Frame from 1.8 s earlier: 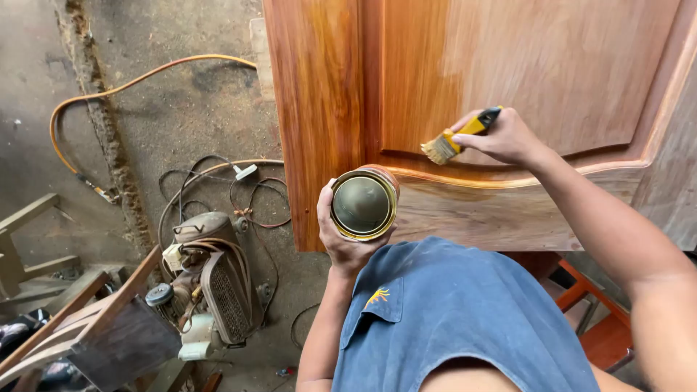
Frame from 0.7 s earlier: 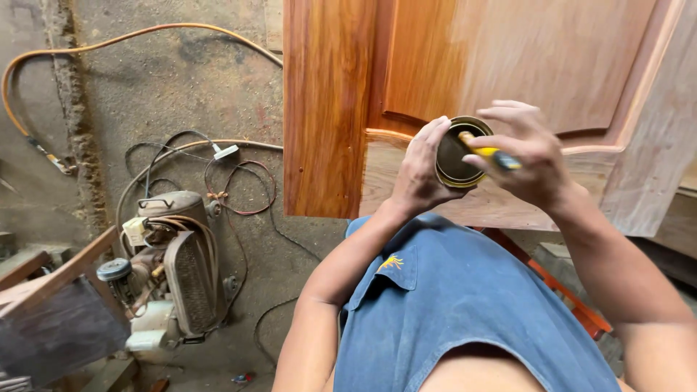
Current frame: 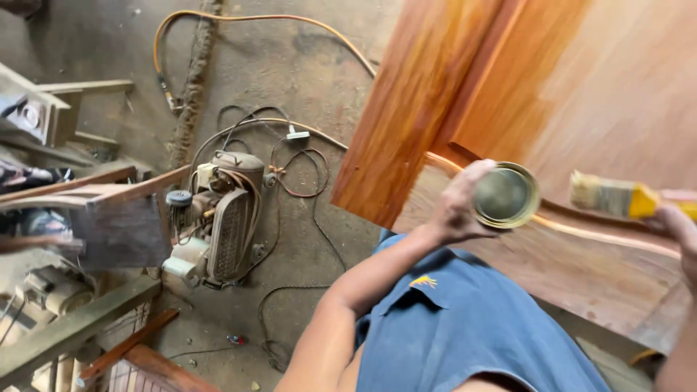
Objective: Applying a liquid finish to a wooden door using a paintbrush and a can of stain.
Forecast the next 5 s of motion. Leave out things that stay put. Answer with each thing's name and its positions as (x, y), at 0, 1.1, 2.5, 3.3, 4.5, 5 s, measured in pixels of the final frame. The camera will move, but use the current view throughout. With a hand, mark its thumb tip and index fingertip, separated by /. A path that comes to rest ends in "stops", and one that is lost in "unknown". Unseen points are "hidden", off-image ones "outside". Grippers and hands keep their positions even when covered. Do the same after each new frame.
open metal can of stain: (504, 196) (475, 155) (465, 146) (461, 192) (460, 220) (463, 221)
yellow-handled paintbrush: hidden (635, 124) (654, 22) (533, 210) (612, 160) (640, 166)
left hand: (507, 230)/(490, 165) (492, 186)/(448, 129) (482, 176)/(439, 120) (477, 218)/(443, 163) (474, 253)/(438, 194) (480, 254)/(441, 194)

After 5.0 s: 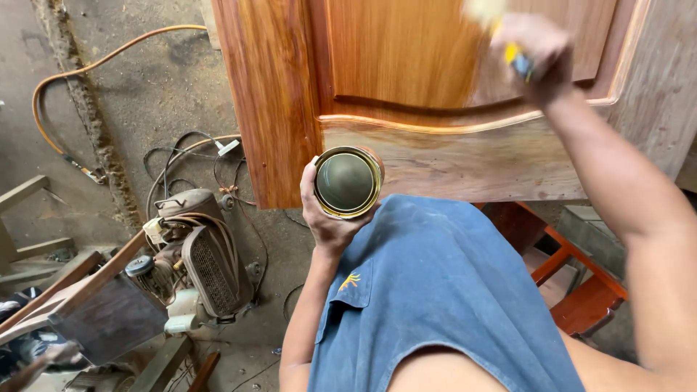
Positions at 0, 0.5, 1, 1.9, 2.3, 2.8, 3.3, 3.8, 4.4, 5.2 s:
open metal can of stain: (346, 182) (358, 180) (377, 177) (471, 193) (469, 194) (437, 186) (394, 204) (343, 276) (395, 223) (329, 213)
yellow-handled paintbrush: (501, 35) (494, 5) (471, 25) (533, 208) (538, 238) (564, 166) (597, 133) (481, 59) (522, 149) (553, 115)
left hand: (379, 205)/(310, 167) (390, 204)/(321, 166) (406, 202)/(346, 161) (471, 225)/(460, 165) (472, 226)/(459, 167) (452, 211)/(426, 159) (411, 228)/(358, 186) (372, 278)/(295, 288) (421, 246)/(362, 208) (352, 234)/(291, 199)
right hand: (504, 42)/(496, 47) outside/(485, 21) (468, 29)/(462, 42) (517, 200)/(532, 198) (526, 236)/(535, 237) (561, 164)/(570, 162) (598, 135)/(604, 143) (474, 61)/(487, 59) (514, 144)/(529, 154) (553, 97)/(569, 111)

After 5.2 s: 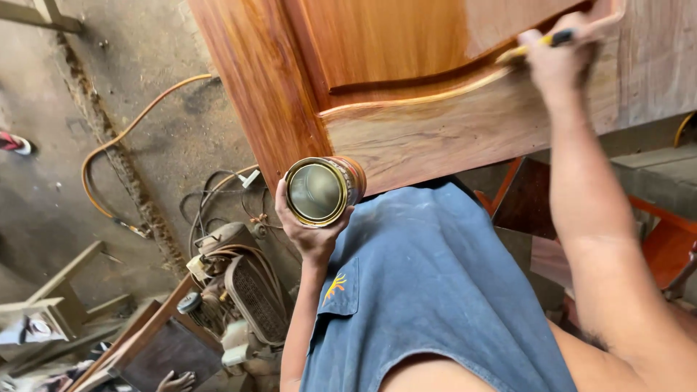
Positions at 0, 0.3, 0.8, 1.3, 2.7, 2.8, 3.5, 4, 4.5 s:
open metal can of stain: (321, 191) (323, 198) (321, 215) (355, 185) (373, 174) (376, 174) (407, 169) (388, 169) (355, 158)
yellow-handled paintbrush: (534, 47) (483, 46) (410, 40) outside (461, 68) (450, 68) (450, 164) (432, 208) (501, 113)
left hand: (349, 208)/(281, 184) (352, 213)/(284, 195) (359, 226)/(290, 215) (385, 198)/(319, 182) (401, 194)/(342, 161) (402, 197)/(346, 159) (421, 199)/(383, 147) (405, 202)/(367, 143) (378, 182)/(319, 134)
right hand: (528, 29)/(549, 38) (471, 33)/(490, 35) (412, 30)/(407, 36) outside (455, 65)/(470, 65) (449, 65)/(455, 58) (439, 154)/(453, 156) (440, 226)/(430, 217) (499, 112)/(508, 109)

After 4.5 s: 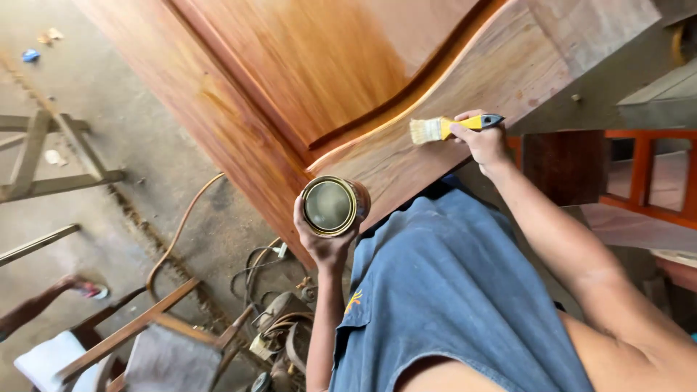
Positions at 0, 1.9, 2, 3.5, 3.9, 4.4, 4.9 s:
open metal can of stain: (332, 206) (346, 152) (342, 154) (318, 184) (321, 183) (302, 199) (282, 231)
yellow-handled paintbrush: (454, 126) hidden outside (376, 100) (444, 100) (397, 145) (343, 175)
left hand: (358, 219)/(296, 197) (376, 165)/(310, 152) (371, 167)/(306, 154) (347, 191)/(286, 187) (350, 191)/(288, 183) (333, 206)/(268, 200) (311, 235)/(252, 231)

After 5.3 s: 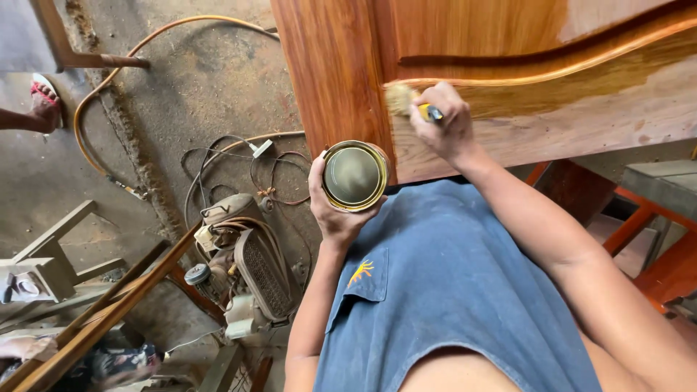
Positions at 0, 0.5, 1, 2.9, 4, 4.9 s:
open metal can of stain: (355, 176) (362, 184) (429, 178) (459, 215) (477, 214) (454, 209)
yellow-handled paintbrush: (416, 106) (515, 98) (572, 119) (562, 194) (657, 178) (684, 118)
left hand: (384, 196)/(319, 160) (388, 208)/(328, 167) (439, 211)/(407, 155) (474, 239)/(426, 193) (488, 239)/(445, 191) (470, 232)/(422, 186)
right hand: (415, 109)/(417, 105) (511, 87)/(512, 93) (563, 111)/(564, 108) (571, 192)/(576, 192) (671, 183)/(659, 193) outside

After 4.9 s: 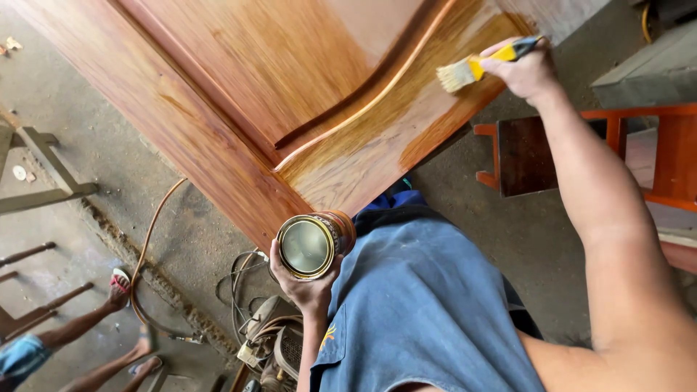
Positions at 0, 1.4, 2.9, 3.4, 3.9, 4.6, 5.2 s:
open metal can of stain: (313, 244) (336, 231) (259, 254) (209, 292) (225, 290) (228, 290) (220, 302)
yellow-handled paintbrush: (487, 62) (366, 204) hidden hidden (425, 180) (328, 244) (337, 240)
left hand: (340, 254)/(273, 242) (365, 252)/(307, 217) (291, 277)/(235, 238) (242, 311)/(187, 282) (251, 302)/(188, 286) (256, 302)/(193, 287) (249, 310)/(189, 293)
right hand: (490, 49)/(491, 50) (365, 205)/(363, 198) unknown

